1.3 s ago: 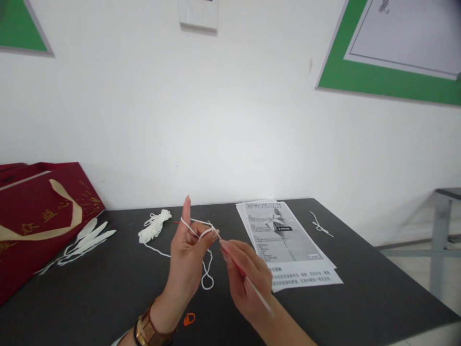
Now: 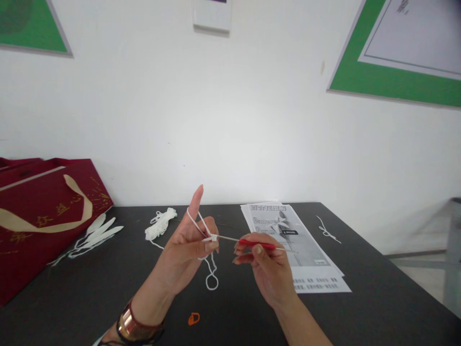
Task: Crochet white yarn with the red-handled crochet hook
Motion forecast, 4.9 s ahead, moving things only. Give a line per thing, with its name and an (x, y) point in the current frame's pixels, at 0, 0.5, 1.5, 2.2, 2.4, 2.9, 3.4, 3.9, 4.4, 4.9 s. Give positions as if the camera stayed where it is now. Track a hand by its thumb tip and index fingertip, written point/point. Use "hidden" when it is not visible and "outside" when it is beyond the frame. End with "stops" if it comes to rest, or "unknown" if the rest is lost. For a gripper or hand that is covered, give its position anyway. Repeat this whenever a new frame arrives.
red-handled crochet hook: (254, 244) (258, 248) (265, 255) (267, 251) (269, 257) (261, 247) (261, 243) (255, 243) (256, 261) (258, 251)
left hand: (215, 239)/(201, 189) (212, 242)/(202, 190) (220, 243)/(217, 198) (222, 242)/(211, 195) (222, 246)/(211, 195) (228, 242)/(214, 196) (228, 238)/(213, 195) (231, 233)/(198, 200) (221, 239)/(208, 195) (217, 244)/(203, 192)
right hand: (254, 246)/(248, 239) (259, 250)/(253, 243) (259, 258)/(252, 253) (260, 253)/(257, 248) (259, 258)/(253, 254) (258, 246)/(254, 240) (257, 236)/(252, 235) (248, 242)/(242, 236) (245, 259)/(240, 251) (255, 254)/(252, 249)

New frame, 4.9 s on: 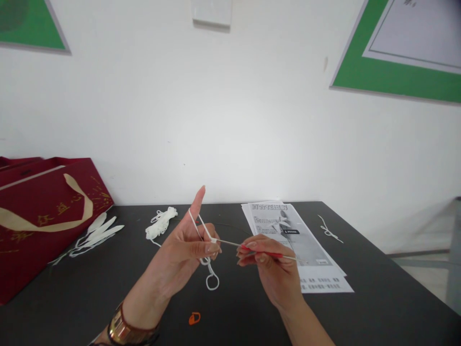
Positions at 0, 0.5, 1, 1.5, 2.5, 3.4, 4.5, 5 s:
red-handled crochet hook: (259, 252) (267, 261) (271, 281) (272, 263) (269, 256) (265, 240) (262, 247) (266, 245)
white working yarn: (212, 240) (212, 243) (212, 245) (212, 250) (216, 245) (214, 243) (225, 243) (229, 239)
left hand: (218, 244)/(203, 191) (216, 246)/(202, 192) (215, 246)/(208, 192) (216, 254)/(203, 191) (225, 248)/(213, 194) (236, 242)/(210, 195) (240, 240)/(236, 211) (241, 239)/(227, 208)
right hand: (257, 255)/(254, 249) (260, 260)/(253, 258) (263, 281)/(247, 273) (266, 264)/(260, 256) (265, 258)/(260, 252) (259, 234)/(254, 235) (241, 236)/(232, 244) (238, 238)/(237, 242)

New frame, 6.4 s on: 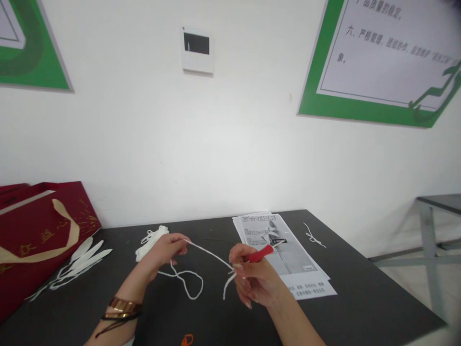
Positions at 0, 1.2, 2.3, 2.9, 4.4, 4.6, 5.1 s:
red-handled crochet hook: (258, 255) (260, 253) (263, 256) (266, 254) (263, 270) (256, 264) (241, 244)
white working yarn: (212, 256) (230, 278) (225, 280) (229, 269) (222, 252) (221, 254) (209, 249)
left hand: (191, 240)/(194, 242) (223, 233)/(240, 237) (197, 230)/(207, 218) (225, 239)/(217, 281) (237, 254)/(232, 233) (234, 253)/(231, 233) (221, 243)/(206, 218)
right hand: (235, 267)/(233, 261) (238, 265)/(234, 257) (238, 270)/(230, 256) (242, 267)/(234, 251) (238, 247)/(229, 258) (234, 248)/(237, 247) (247, 231)/(239, 240)

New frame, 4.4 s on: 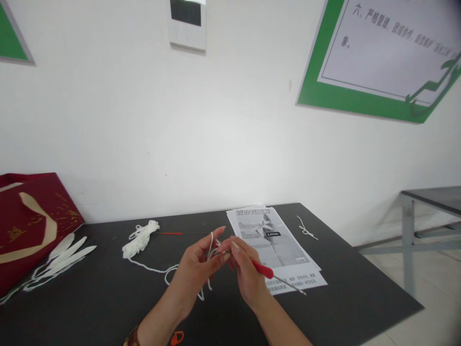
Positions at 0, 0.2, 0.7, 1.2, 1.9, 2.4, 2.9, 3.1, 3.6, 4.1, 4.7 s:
red-handled crochet hook: (258, 267) (251, 260) (235, 240) (232, 238) (232, 238) (224, 265) (231, 251) (233, 248) (239, 243) (240, 244) (245, 246)
white working yarn: (215, 249) (213, 251) (201, 246) (199, 243) (200, 245) (193, 238) (196, 243) stops
left hand: (230, 250)/(225, 229) (228, 250)/(224, 228) (213, 240)/(198, 213) (214, 238)/(204, 215) (214, 241)/(188, 210) (206, 238)/(177, 213) (209, 247)/(194, 210) (209, 246)/(193, 209) (207, 247)/(187, 207) (207, 245)/(180, 208) (208, 247)/(182, 208)
right hand: (232, 243)/(222, 254) (227, 244)/(231, 243) (241, 226)/(233, 236) (234, 236)/(233, 234) (233, 233)/(231, 236) (222, 264)/(209, 254) (229, 253)/(227, 248) (232, 250)/(231, 244) (239, 242)/(237, 239) (241, 245)/(241, 241) (245, 246)/(245, 244)

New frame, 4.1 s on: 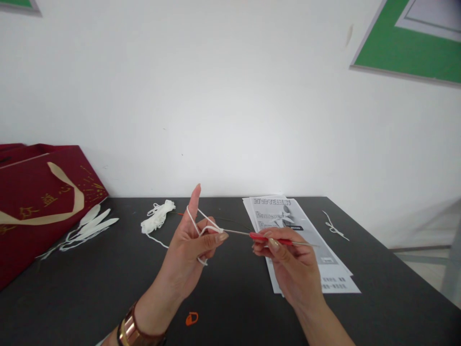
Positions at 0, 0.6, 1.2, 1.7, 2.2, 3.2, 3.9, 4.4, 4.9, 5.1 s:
red-handled crochet hook: (269, 239) (275, 242) (280, 245) (281, 244) (280, 241) (280, 240) (278, 238) (268, 237) (264, 237) (264, 237)
white working yarn: (215, 229) (215, 229) (217, 231) (217, 232) (218, 233) (219, 237) (219, 238) (221, 239) (226, 239) (228, 239)
left hand: (228, 235)/(196, 190) (229, 237)/(199, 189) (232, 241)/(208, 193) (233, 241)/(206, 190) (232, 239)/(201, 188) (233, 248)/(213, 193) (235, 244)/(209, 191) (239, 241)/(213, 194) (242, 240)/(221, 195) (242, 238)/(223, 194)
right hand: (270, 240)/(270, 235) (276, 242)/(276, 240) (278, 246)/(280, 246) (279, 245)/(281, 244) (281, 242)/(282, 240) (282, 238)/(282, 238) (281, 233)/(283, 238) (270, 231)/(275, 239) (270, 227)/(273, 239) (268, 226)/(272, 237)

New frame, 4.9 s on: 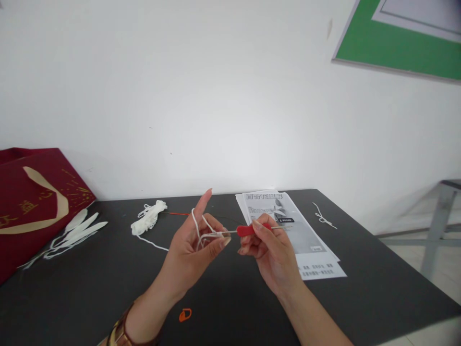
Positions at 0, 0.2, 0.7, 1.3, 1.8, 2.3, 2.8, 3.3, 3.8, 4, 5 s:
red-handled crochet hook: (251, 230) (250, 230) (252, 227) (250, 228) (245, 232) (249, 232) (247, 263) (252, 238) (258, 236) (261, 240) (268, 248)
white working yarn: (212, 234) (214, 234) (214, 234) (209, 233) (215, 236) (213, 233) (209, 232) (203, 236) (201, 238) (200, 240) (202, 243)
left hand: (228, 234)/(208, 191) (228, 232)/(210, 190) (227, 234)/(206, 190) (220, 232)/(196, 186) (226, 236)/(203, 191) (225, 234)/(197, 191) (218, 237)/(204, 192) (210, 238)/(196, 187) (208, 241)/(191, 185) (206, 243)/(193, 185) (206, 245)/(197, 184)
right hand: (256, 220)/(259, 231) (254, 219)/(259, 230) (254, 219)/(259, 229) (252, 220)/(257, 228) (249, 222)/(255, 233) (251, 224)/(255, 234) (236, 262)/(227, 255) (255, 237)/(252, 235) (262, 234)/(259, 232) (264, 239)/(262, 237) (271, 250)/(267, 248)

